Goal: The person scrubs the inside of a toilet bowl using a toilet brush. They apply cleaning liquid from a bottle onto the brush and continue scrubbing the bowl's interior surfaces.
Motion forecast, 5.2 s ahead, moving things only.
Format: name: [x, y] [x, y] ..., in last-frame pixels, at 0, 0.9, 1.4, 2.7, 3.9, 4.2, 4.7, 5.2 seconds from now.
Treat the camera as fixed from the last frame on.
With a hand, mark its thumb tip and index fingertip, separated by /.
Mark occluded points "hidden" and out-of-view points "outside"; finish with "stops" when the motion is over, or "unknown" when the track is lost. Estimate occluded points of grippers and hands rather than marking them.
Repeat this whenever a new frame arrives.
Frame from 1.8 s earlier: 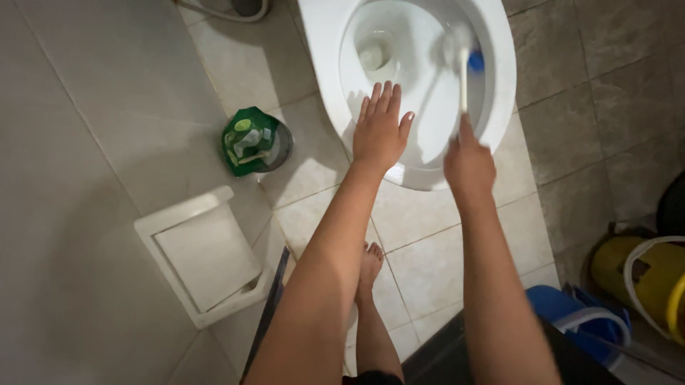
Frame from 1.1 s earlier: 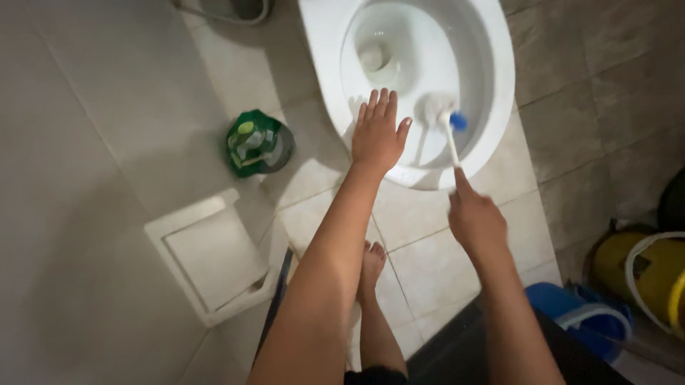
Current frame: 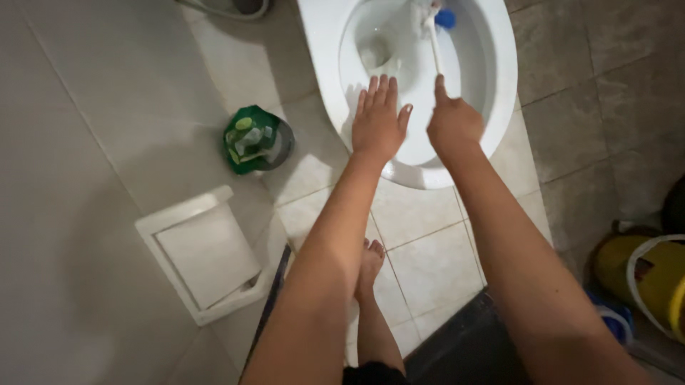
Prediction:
white and blue toilet brush: [436, 49] [417, 40] [446, 153] [385, 61] [384, 49] [379, 61] [386, 70] [375, 55]
left hand: [408, 107]/[391, 79] [403, 100]/[384, 74] [397, 111]/[378, 83] [379, 74]/[357, 53] [386, 68]/[363, 47] [383, 69]/[361, 47] [359, 67]/[337, 46] [353, 76]/[332, 55]
right hand: [435, 113]/[441, 76] [438, 108]/[431, 69] [456, 224]/[459, 188] [398, 88]/[399, 74] [397, 97]/[394, 66] [389, 97]/[391, 78] [412, 124]/[401, 87] [375, 74]/[381, 63]

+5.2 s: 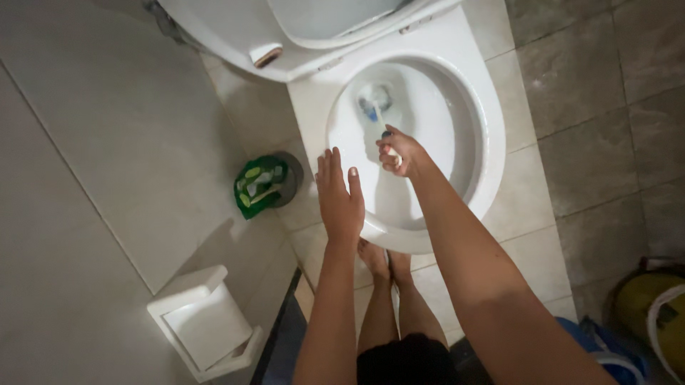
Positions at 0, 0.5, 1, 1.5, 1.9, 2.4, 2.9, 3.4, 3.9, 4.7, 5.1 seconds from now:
white and blue toilet brush: [381, 123] [391, 160] [371, 129] [417, 128] [383, 117] [405, 122] [378, 122] [383, 131] [372, 129] [399, 157] [374, 124]
left hand: [353, 171]/[336, 149] [356, 175]/[338, 152] [359, 181]/[340, 156] [355, 180]/[335, 156] [354, 179]/[334, 155] [357, 178]/[337, 155] [365, 177]/[344, 154] [368, 176]/[347, 152] [372, 176]/[353, 155] [370, 175]/[349, 153] [368, 174]/[347, 152]
right hand: [380, 144]/[387, 127] [411, 217]/[406, 176] [366, 147]/[367, 137] [448, 164]/[429, 158] [387, 128]/[390, 129] [427, 168]/[419, 150] [387, 144]/[382, 137] [399, 171]/[397, 149] [381, 154]/[376, 138] [448, 206]/[428, 172] [387, 152]/[384, 139]

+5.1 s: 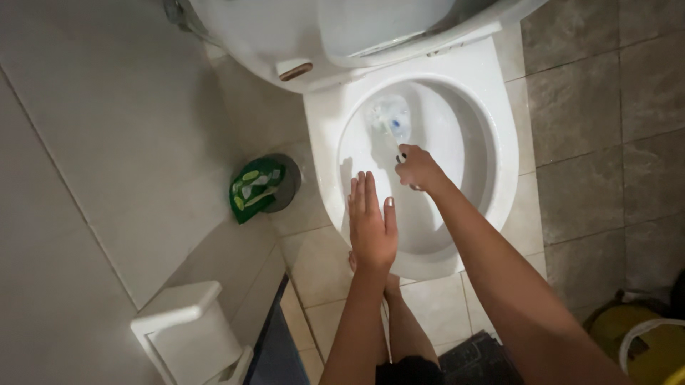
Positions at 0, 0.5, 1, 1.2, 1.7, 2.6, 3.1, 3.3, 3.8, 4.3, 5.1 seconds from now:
white and blue toilet brush: [392, 140] [415, 164] [399, 142] [399, 137] [412, 150] [407, 150] [413, 163] [404, 148] [420, 145] [419, 176] [427, 175]
left hand: [389, 200]/[368, 174] [394, 193]/[376, 167] [399, 189]/[380, 163] [398, 189]/[379, 165] [400, 193]/[379, 170] [407, 192]/[385, 171] [409, 187]/[386, 168] [410, 184]/[387, 165] [407, 172]/[386, 153] [410, 168]/[390, 148] [409, 177]/[389, 158]
right hand: [403, 171]/[399, 157] [438, 202]/[441, 185] [409, 175]/[418, 164] [404, 162]/[415, 159] [429, 177]/[433, 170] [418, 167]/[413, 164] [424, 199]/[425, 168] [409, 175]/[413, 159] [435, 168]/[432, 153] [428, 207]/[425, 177] [471, 211]/[450, 184]

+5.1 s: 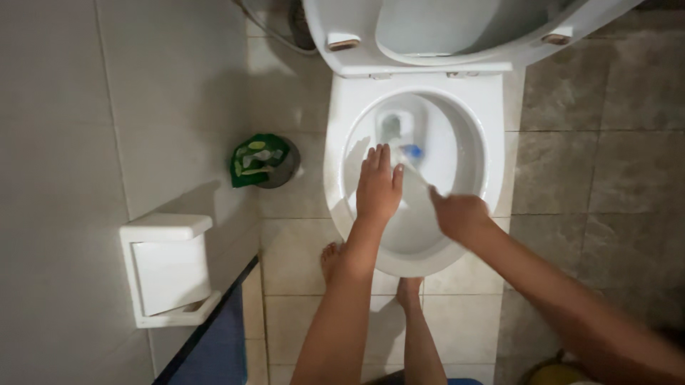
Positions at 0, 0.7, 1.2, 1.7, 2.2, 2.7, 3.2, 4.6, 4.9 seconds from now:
white and blue toilet brush: [414, 172] [416, 142] [418, 220] [416, 205] [392, 162] [402, 242] [399, 226] [375, 178] [411, 262]
left hand: [399, 167]/[385, 147] [399, 165]/[384, 146] [387, 180]/[374, 157] [383, 176]/[367, 155] [385, 172]/[370, 152] [382, 201]/[369, 179] [386, 226]/[371, 203] [364, 257]/[352, 232] [371, 255]/[359, 229]
right hand: [447, 212]/[433, 185] [453, 192]/[439, 151] [444, 278]/[446, 246] [433, 262]/[439, 238] [404, 210]/[411, 192] [425, 283]/[424, 261] [428, 275]/[424, 248] [385, 219]/[387, 202] [450, 304]/[441, 281]

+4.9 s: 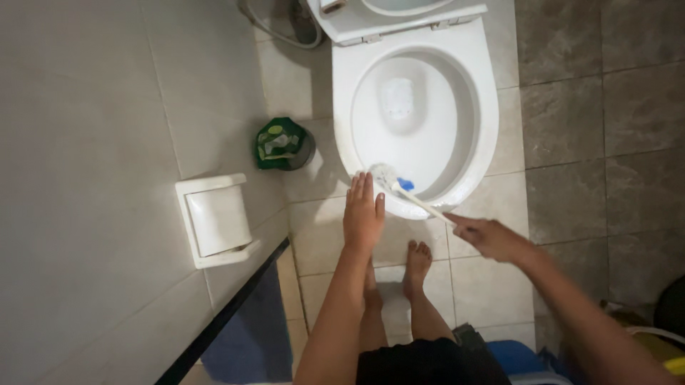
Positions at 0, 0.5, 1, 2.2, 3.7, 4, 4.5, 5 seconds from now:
white and blue toilet brush: [417, 201] [387, 118] [389, 169] [408, 199] [425, 219] [478, 192] [466, 150] [460, 172]
left hand: [379, 194]/[367, 174] [378, 193]/[366, 174] [380, 188]/[366, 169] [398, 196]/[385, 177] [419, 203]/[405, 185] [418, 203]/[404, 184] [417, 207]/[406, 186] [417, 210]/[407, 188]
right hand: [457, 231]/[447, 215] [398, 149]/[392, 138] [415, 193]/[405, 179] [436, 217]/[427, 205] [442, 239]/[436, 219] [510, 224]/[504, 204] [462, 193]/[478, 165] [453, 222]/[470, 192]

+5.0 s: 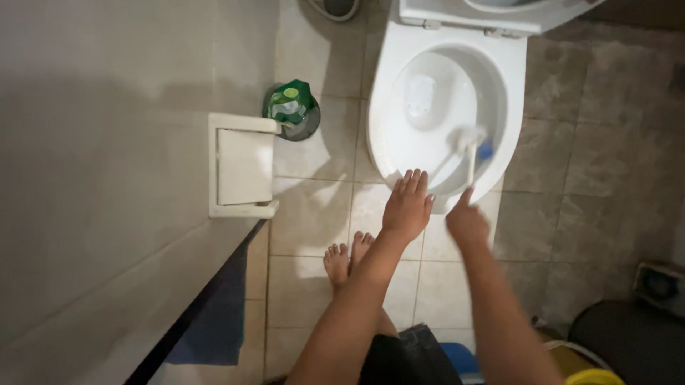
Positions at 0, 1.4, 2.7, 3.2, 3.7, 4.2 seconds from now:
white and blue toilet brush: [471, 167] [476, 162] [503, 101] [493, 124] [497, 153] [504, 130]
left hand: [430, 197]/[423, 173] [437, 184]/[429, 160] [436, 175]/[430, 151] [442, 171]/[436, 147] [440, 169]/[434, 145] [437, 179]/[438, 158]
right hand: [456, 214]/[476, 187] [462, 212]/[480, 187] [488, 157]/[503, 132] [488, 180]/[498, 156] [495, 204]/[504, 180] [500, 181]/[510, 158]

